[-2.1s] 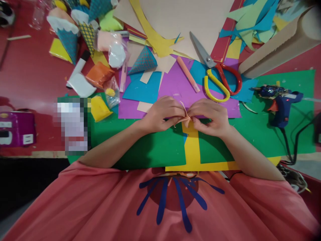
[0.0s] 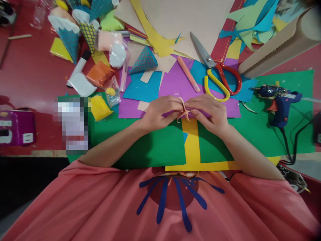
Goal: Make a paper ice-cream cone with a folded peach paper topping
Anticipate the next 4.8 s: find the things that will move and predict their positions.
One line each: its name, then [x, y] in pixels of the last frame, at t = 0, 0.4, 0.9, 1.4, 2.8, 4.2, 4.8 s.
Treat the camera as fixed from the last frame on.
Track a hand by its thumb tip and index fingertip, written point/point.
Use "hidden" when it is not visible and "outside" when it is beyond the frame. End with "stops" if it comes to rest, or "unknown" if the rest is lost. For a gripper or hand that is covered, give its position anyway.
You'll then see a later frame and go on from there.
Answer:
folded peach paper topping: [186, 112] [187, 115] [185, 112] [184, 113] [182, 111] [186, 111] [180, 99]
left hand: [183, 113]/[185, 113] [184, 116]/[186, 116] [184, 114]/[185, 115] [184, 115]/[185, 114] [182, 110]/[181, 111] [183, 114]/[185, 114] [177, 99]/[178, 99]
right hand: [190, 113]/[182, 109] [189, 113]/[186, 111] [188, 115]/[186, 114] [187, 116]/[184, 114] [186, 113]/[184, 111] [191, 112]/[185, 112] [196, 102]/[193, 95]

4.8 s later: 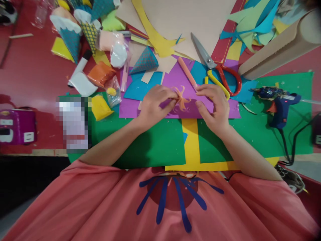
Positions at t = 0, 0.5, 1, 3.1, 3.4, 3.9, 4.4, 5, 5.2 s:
folded peach paper topping: [180, 100] [167, 84] [165, 81] stops
blue paper cone with red crosshatch: [145, 61] [145, 61] [146, 61] [180, 101] [176, 100] [177, 98] stops
dark blue hot glue gun: [280, 103] [280, 103] [280, 103] [299, 105] [233, 93] [221, 92] stops
left hand: [178, 99]/[178, 100] [159, 77]/[161, 80] [154, 71]/[142, 56] [185, 116]/[180, 99] [185, 114]/[178, 96] [185, 110]/[178, 96] [186, 110]/[179, 93] [185, 109]/[180, 92] [184, 109]/[182, 89]
right hand: [196, 103]/[193, 96] [196, 102]/[192, 97] [195, 102]/[191, 99] [265, 113]/[272, 117] [216, 110]/[221, 109] [211, 100]/[211, 106] [207, 100]/[211, 108] stops

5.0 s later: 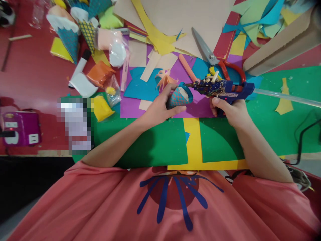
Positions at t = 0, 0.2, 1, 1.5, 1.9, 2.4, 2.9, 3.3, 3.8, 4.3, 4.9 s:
left hand: [187, 108]/[182, 90] [186, 108]/[183, 87] [186, 105]/[182, 89] [185, 103]/[185, 91] [184, 100]/[186, 92] [181, 96]/[186, 91] [179, 92]/[188, 97] [177, 89]/[186, 95] [183, 101]/[183, 94] [177, 90]/[184, 97] [176, 89]/[183, 94]

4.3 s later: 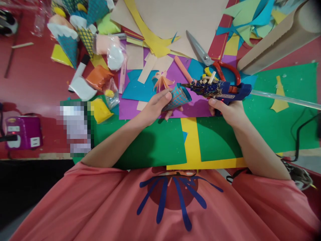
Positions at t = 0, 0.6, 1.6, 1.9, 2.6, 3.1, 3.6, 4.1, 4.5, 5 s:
left hand: [173, 90]/[180, 98] [171, 89]/[179, 95] [168, 84]/[174, 102] [169, 82]/[171, 105] [173, 93]/[173, 102] [171, 89]/[172, 100] [168, 87]/[172, 104] [168, 84]/[174, 105] [167, 82]/[174, 104] [169, 84]/[175, 104]

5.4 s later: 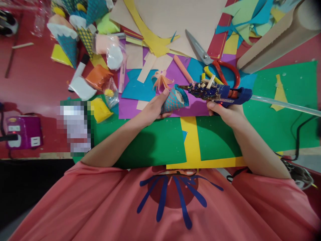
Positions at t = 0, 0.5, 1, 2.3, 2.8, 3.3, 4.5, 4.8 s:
folded peach paper topping: [162, 80] [162, 80] [162, 80] [162, 80] [160, 79] [183, 77] [191, 101] [191, 99]
blue paper cone with red crosshatch: [175, 100] [176, 101] [174, 98] [134, 65] [131, 63] [149, 68] [163, 81] [165, 82]
dark blue hot glue gun: [221, 94] [222, 96] [222, 96] [285, 104] stops
left hand: [169, 86]/[173, 104] [171, 88]/[170, 108] [168, 84]/[171, 104] [113, 53]/[143, 76] [101, 55]/[138, 73] [143, 71]/[147, 75] [163, 88]/[157, 77] [167, 91]/[160, 75]

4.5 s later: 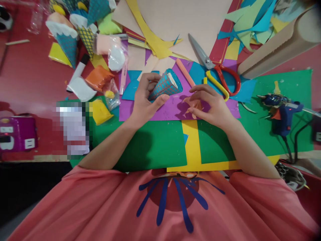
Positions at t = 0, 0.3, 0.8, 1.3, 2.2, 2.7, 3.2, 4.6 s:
folded peach paper topping: [194, 106] [194, 103] [190, 105] [194, 104] [206, 89] [207, 90] [211, 95] [196, 85]
blue paper cone with red crosshatch: [167, 85] [168, 86] [169, 86] [169, 86] [175, 94] [176, 94] [176, 96] [180, 99]
left hand: [167, 93]/[160, 80] [171, 96]/[163, 78] [169, 100]/[166, 77] [168, 102]/[165, 77] [178, 107]/[173, 89] [178, 107]/[173, 89] [178, 108]/[174, 90] [181, 110]/[173, 94]
right hand: [187, 109]/[188, 103] [185, 107]/[191, 96] [177, 112]/[187, 96] [187, 105]/[186, 98] [207, 92]/[202, 96] [206, 89]/[204, 80] [208, 89]/[206, 88] [207, 100]/[207, 85]

